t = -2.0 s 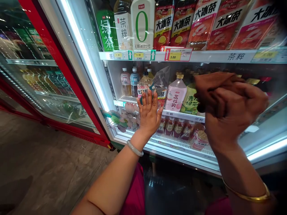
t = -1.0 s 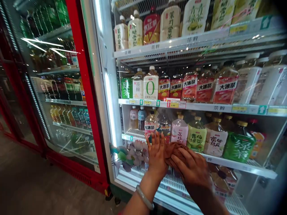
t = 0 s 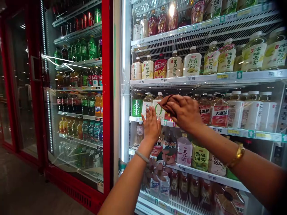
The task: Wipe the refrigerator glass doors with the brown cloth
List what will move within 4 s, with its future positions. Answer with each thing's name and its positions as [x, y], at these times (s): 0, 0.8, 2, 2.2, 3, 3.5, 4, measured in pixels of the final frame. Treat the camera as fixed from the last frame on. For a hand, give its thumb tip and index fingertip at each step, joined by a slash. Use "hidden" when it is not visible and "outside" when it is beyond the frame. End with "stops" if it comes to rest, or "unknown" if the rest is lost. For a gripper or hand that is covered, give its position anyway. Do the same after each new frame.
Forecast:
brown cloth: [170, 104] [152, 118] [153, 117] [163, 93] [168, 101] [191, 87] [203, 85]
left hand: [157, 119]/[153, 107] [150, 112]/[148, 101] [148, 113]/[148, 102] [148, 113]/[148, 102] [161, 112]/[161, 98] [174, 114]/[173, 100] [184, 112]/[184, 97]
right hand: [170, 112]/[169, 104] [158, 123]/[153, 121] [160, 122]/[154, 120] [163, 100]/[163, 94] [174, 108]/[171, 105] [192, 95]/[192, 90] [202, 94]/[204, 87]

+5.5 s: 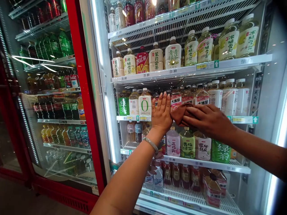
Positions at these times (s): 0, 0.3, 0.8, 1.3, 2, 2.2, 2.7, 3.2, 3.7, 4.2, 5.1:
brown cloth: [181, 114] [197, 80] [198, 91] [200, 110] [221, 89] [236, 71] [225, 93] [232, 109] [235, 100] [244, 79] [259, 108]
left hand: [169, 109]/[169, 95] [171, 109]/[170, 94] [172, 109]/[171, 94] [188, 110]/[192, 94] [203, 102]/[208, 84] [206, 101]/[210, 83] [206, 100]/[211, 82] [206, 100]/[211, 83] [205, 101]/[211, 83] [229, 92]/[228, 75] [232, 100]/[238, 81]
right hand: [191, 119]/[183, 117] [194, 89]/[198, 80] [204, 99]/[200, 93] [210, 116]/[203, 112] [220, 104]/[219, 97] [228, 79]/[231, 68] [221, 98]/[220, 92] [227, 114]/[225, 109] [225, 107]/[229, 100] [232, 84]/[241, 75] [247, 114]/[259, 109]

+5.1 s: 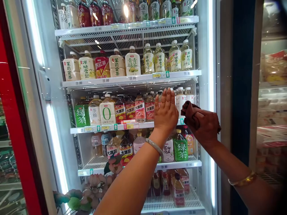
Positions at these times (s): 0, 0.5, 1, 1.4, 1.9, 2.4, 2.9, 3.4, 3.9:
brown cloth: [191, 113] [194, 110] [181, 97] [179, 110] [166, 141] [145, 148] [125, 138] [120, 143] [117, 160]
left hand: [174, 107]/[174, 91] [173, 109]/[174, 92] [173, 109]/[172, 95] [169, 119]/[170, 103] [149, 141]/[147, 128] [132, 149]/[128, 136] [116, 152]/[110, 141] [113, 157]/[107, 145] [110, 162]/[104, 151]
right hand: [186, 119]/[191, 114] [188, 115]/[194, 110] [177, 101]/[180, 96] [176, 114]/[177, 107] [166, 146]/[163, 143] [145, 156]/[138, 155] [123, 143]/[122, 139] [119, 149]/[118, 145] [119, 165]/[116, 162]

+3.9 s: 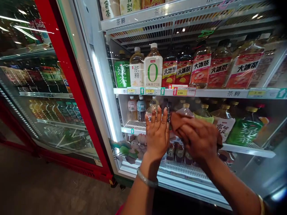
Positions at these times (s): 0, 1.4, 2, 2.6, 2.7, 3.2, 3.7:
brown cloth: [181, 124] [150, 103] [142, 102] [144, 111] [136, 117] [137, 113] [177, 119]
left hand: [166, 125]/[166, 110] [138, 124]/[133, 111] [133, 126]/[127, 113] [129, 127]/[123, 115] [128, 129]/[121, 115] [127, 132]/[122, 117] [151, 135]/[147, 120]
right hand: [182, 130]/[180, 126] [146, 109]/[145, 103] [139, 110]/[137, 103] [142, 119]/[142, 113] [137, 125]/[135, 120] [136, 121]/[135, 115] [175, 130]/[173, 123]

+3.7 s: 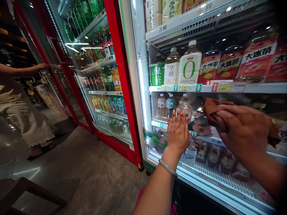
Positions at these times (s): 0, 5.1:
brown cloth: [217, 112] outside
left hand: [185, 126]/[184, 112] outside
right hand: [214, 123]/[213, 115] outside

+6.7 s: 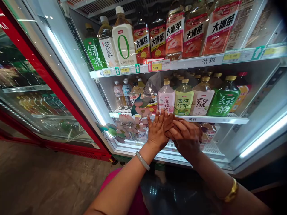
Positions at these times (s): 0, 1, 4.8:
brown cloth: [173, 124] [186, 104] [200, 119]
left hand: [168, 127]/[168, 113] [155, 122]/[151, 109] [190, 123]/[194, 108]
right hand: [173, 129]/[171, 127] [181, 114]/[182, 108] [201, 127]/[199, 124]

